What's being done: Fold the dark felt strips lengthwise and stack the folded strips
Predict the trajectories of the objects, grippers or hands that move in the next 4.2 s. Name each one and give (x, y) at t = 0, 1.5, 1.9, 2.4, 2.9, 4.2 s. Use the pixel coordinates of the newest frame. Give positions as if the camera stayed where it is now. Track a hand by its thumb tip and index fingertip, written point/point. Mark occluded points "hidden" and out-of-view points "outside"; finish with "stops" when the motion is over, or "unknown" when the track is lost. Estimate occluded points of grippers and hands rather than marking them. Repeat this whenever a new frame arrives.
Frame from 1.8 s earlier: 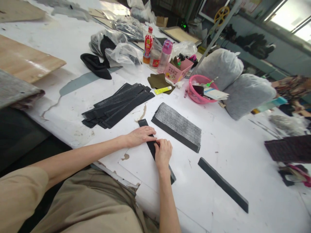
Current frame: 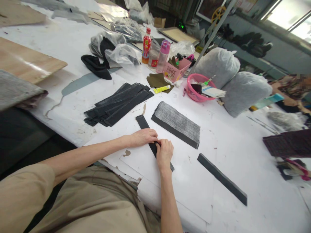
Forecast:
left hand: (154, 141)/(157, 141) (156, 144)/(159, 145) (157, 146)/(158, 147) (158, 150)/(160, 150) (158, 153)/(161, 153) (162, 160)/(163, 160)
right hand: (159, 143)/(157, 144) (162, 148)/(160, 149) (162, 150)/(161, 150) (163, 153)/(162, 153) (164, 157)/(163, 157) (166, 164)/(165, 164)

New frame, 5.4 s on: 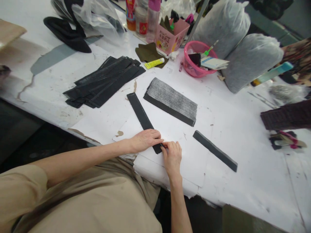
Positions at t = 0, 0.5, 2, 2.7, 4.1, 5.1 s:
left hand: (158, 144)/(162, 142) (158, 145)/(162, 144) (158, 147)/(163, 146) (159, 146)/(164, 145) (142, 118)/(139, 100) (136, 109)/(139, 100)
right hand: (164, 146)/(163, 147) (164, 146)/(164, 148) (164, 149)/(164, 150) (165, 151)/(165, 148) (158, 151)/(163, 142) (141, 142)/(154, 130)

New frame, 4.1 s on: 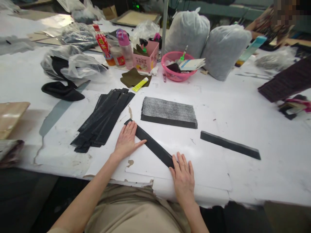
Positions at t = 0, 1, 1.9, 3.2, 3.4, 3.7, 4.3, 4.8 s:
dark felt strip with folded edge: (153, 145) (151, 145) (151, 149) (113, 122) (116, 122) stops
dark felt strip with gray edge: (169, 121) (169, 121) (169, 121) (169, 121) (169, 121) (170, 123) (172, 121) outside
left hand: (146, 140)/(138, 124) (137, 134)/(137, 124) (137, 136)/(143, 132) (122, 125)/(122, 123) (135, 126)/(136, 123) (144, 120)/(142, 120) (150, 125)/(153, 121) (151, 126)/(153, 120)
right hand: (172, 168)/(174, 156) (152, 164)/(160, 148) (162, 160)/(164, 154) unknown

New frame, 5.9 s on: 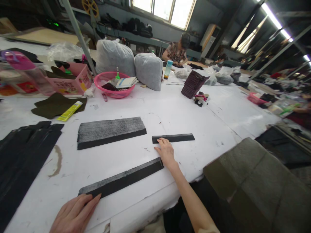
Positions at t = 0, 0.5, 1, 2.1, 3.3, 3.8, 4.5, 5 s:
dark felt strip with gray edge: (124, 179) (132, 175) (124, 173) stops
narrow black felt strip: (174, 138) (175, 137) (176, 137) hidden (141, 191) (123, 181) stops
left hand: (93, 207)/(98, 196) (113, 181)/(118, 177) (153, 148)/(157, 144) (154, 144)/(158, 140) (109, 205)/(103, 216) (84, 200)/(78, 210) (82, 197)/(78, 206) (83, 197)/(79, 205)
right hand: (156, 146)/(156, 141) (163, 140)/(159, 136) (161, 138)/(160, 139) unknown

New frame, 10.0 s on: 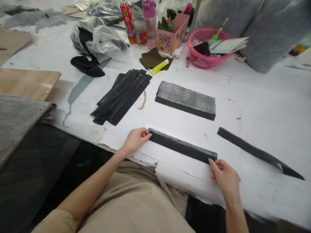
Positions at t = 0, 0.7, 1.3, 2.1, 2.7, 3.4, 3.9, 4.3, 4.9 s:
dark felt strip with gray edge: (182, 142) (182, 142) (182, 142) (181, 143) (182, 147) (178, 150) (178, 149) (177, 149) (174, 143)
narrow black felt strip: (181, 148) (181, 147) (181, 147) (178, 148) (180, 151) (180, 154) (180, 154) (180, 154) (177, 147)
left hand: (152, 135)/(148, 138) (151, 135)/(148, 138) (149, 136)/(148, 134) (150, 141)/(156, 138) (153, 133)/(158, 132) (153, 129)/(152, 131) (153, 130)/(158, 126) (153, 130)/(156, 128) (152, 120)/(155, 120)
right hand: (210, 159)/(213, 168) (210, 159)/(213, 168) (214, 162)/(220, 167) (183, 161)/(188, 149) (202, 174)/(202, 167) (159, 131)/(161, 129) (159, 130)/(161, 130) (159, 133)/(158, 129) (157, 123)/(157, 121)

